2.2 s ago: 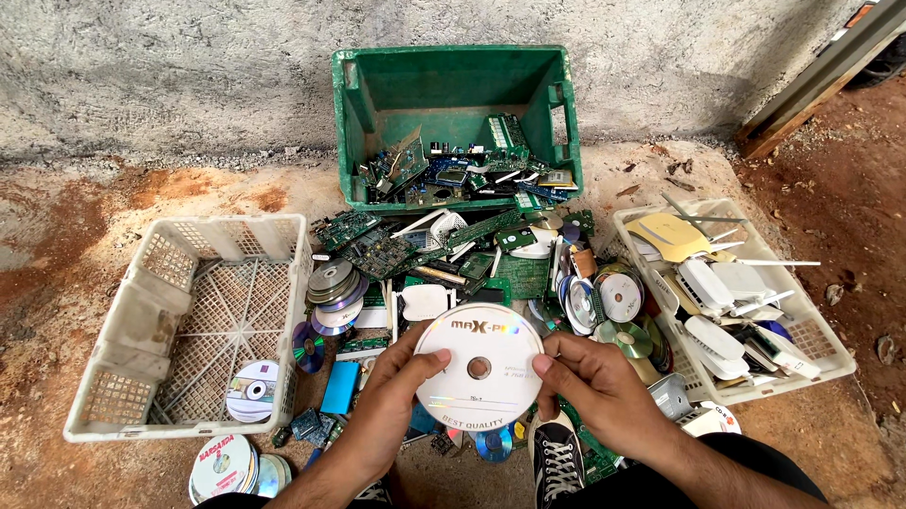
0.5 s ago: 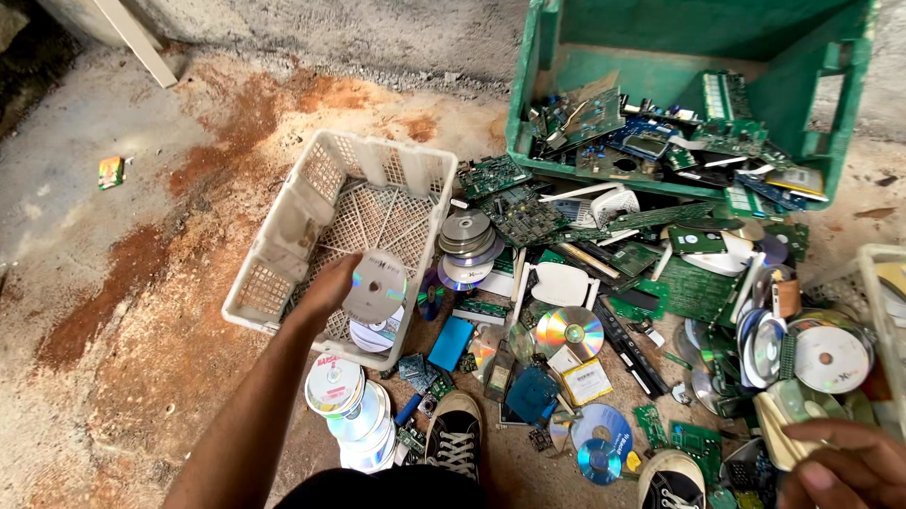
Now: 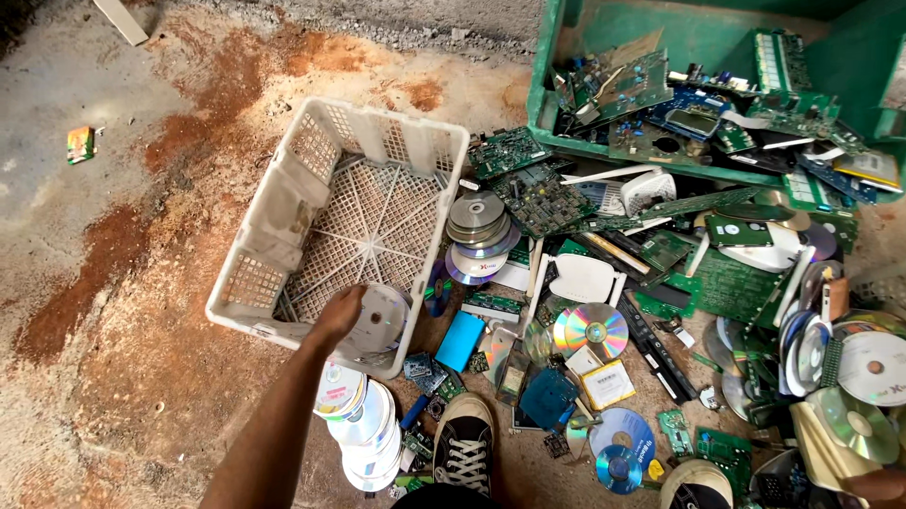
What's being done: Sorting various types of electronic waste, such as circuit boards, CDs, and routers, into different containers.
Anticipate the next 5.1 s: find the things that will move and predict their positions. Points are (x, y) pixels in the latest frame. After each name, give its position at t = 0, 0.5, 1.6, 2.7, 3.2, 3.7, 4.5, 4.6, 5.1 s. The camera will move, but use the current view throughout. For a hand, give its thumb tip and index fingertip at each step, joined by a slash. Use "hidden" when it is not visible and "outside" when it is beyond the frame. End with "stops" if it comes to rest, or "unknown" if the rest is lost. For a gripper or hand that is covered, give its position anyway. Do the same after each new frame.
white MAX-PRO disc: (375, 317) (381, 320) (386, 324) (389, 340) stops
green and yellow printed disc: (596, 331) (596, 331) (609, 330) (669, 394) outside outside outside outside outside
left hand: (368, 281)/(365, 288) (381, 324)/(366, 291) (383, 331)/(377, 291) (495, 292)/(467, 246) outside outside outside outside outside

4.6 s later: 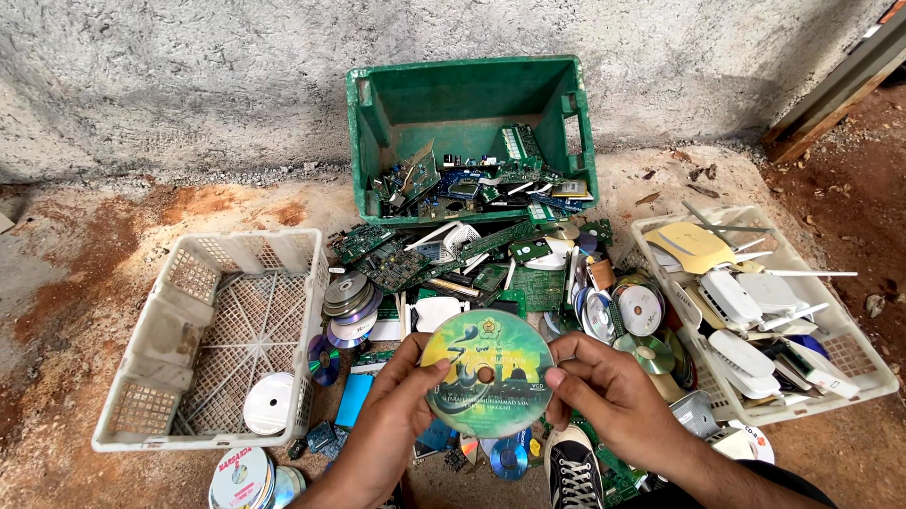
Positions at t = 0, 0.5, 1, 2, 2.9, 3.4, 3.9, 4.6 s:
green and yellow printed disc: (486, 375) (485, 374) (476, 378) (471, 382) (252, 306) (241, 395) (271, 394) (282, 390)
left hand: (445, 364)/(454, 353) (433, 354)/(448, 352) (416, 337)/(439, 348) (409, 334)/(435, 327) (225, 279)/(241, 275) (230, 360)/(234, 372) (272, 399)/(251, 382) (285, 396)/(260, 371)
right hand: (549, 377)/(546, 371) (547, 374)/(545, 369) (541, 376)/(537, 370) (535, 377)/(529, 369) (582, 373)/(569, 344) unknown

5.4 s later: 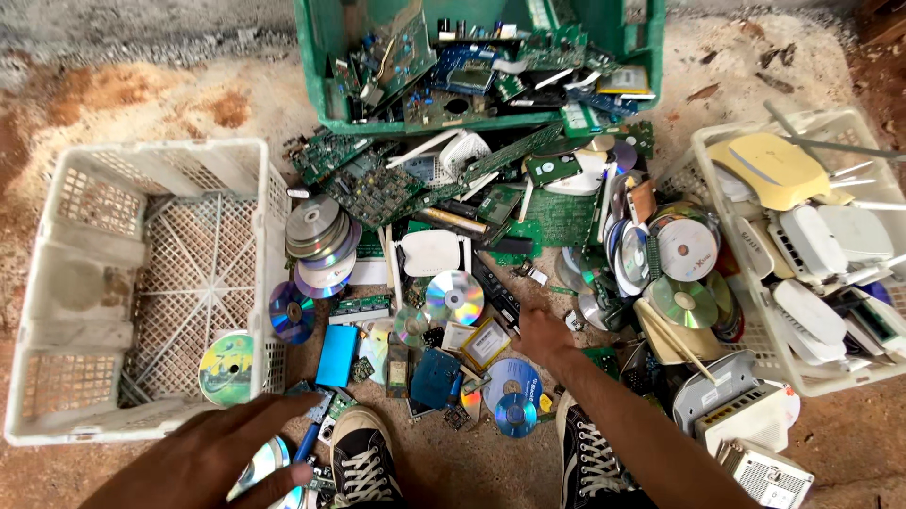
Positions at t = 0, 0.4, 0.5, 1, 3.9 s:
black ribbed laptop battery: (503, 297) (538, 317) (556, 346) outside hidden
left hand: (304, 478)/(322, 395) outside outside outside (412, 459)/(444, 409)
right hand: (511, 342)/(532, 304) (565, 349)/(571, 322) (590, 372)/(590, 347) outside (589, 271)/(575, 266)

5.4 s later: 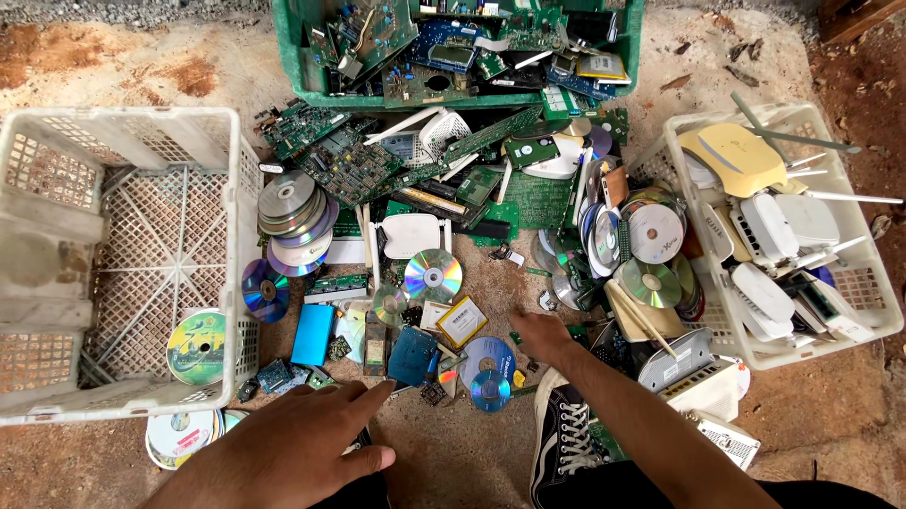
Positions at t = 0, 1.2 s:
small green circuit board: (520, 336) (498, 474)
left hand: (388, 457)/(394, 384) outside/(488, 455)
right hand: (522, 351)/(518, 328) (571, 488)/(530, 422)

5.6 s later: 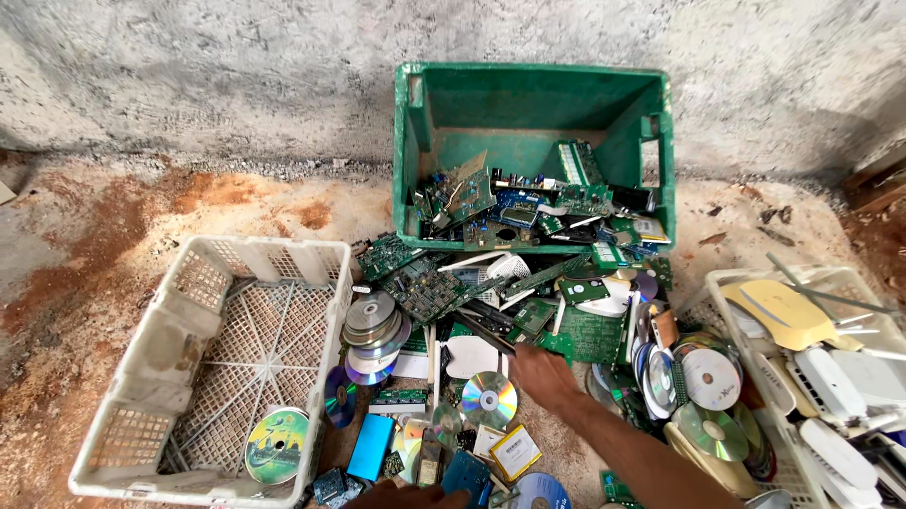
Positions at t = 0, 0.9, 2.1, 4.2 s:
long black battery with yellow strip: (488, 334) outside outside (504, 210)
left hand: outside/(470, 496) (488, 494)/(478, 421) outside/(500, 492) unknown
right hand: (515, 356)/(520, 366) outside (771, 477)/outside (518, 233)/(522, 245)

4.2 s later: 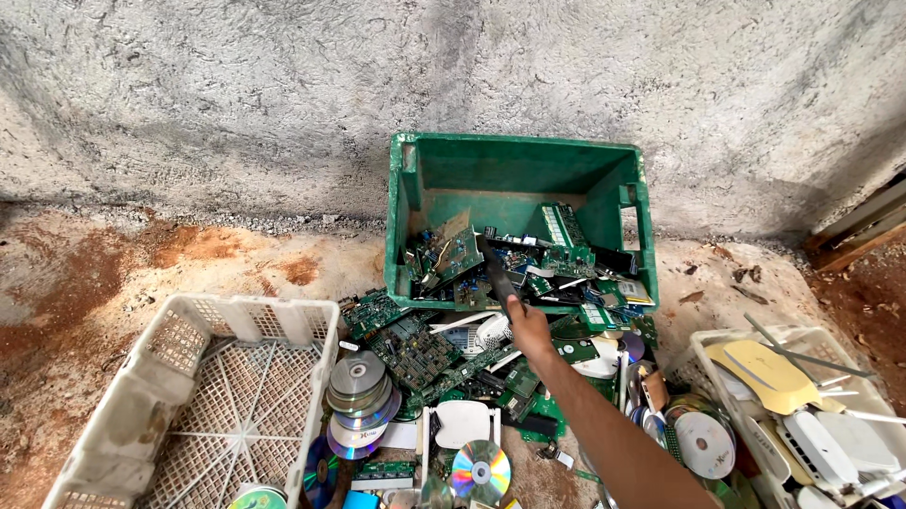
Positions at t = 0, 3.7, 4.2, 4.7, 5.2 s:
large dark green circuit board: (415, 353) (405, 362) (407, 359) (451, 409) (453, 414)
right hand: (511, 299)/(515, 309) (423, 370)/(430, 388) (420, 363)/(430, 372) (483, 422)/(493, 430) (501, 456)/(511, 448)

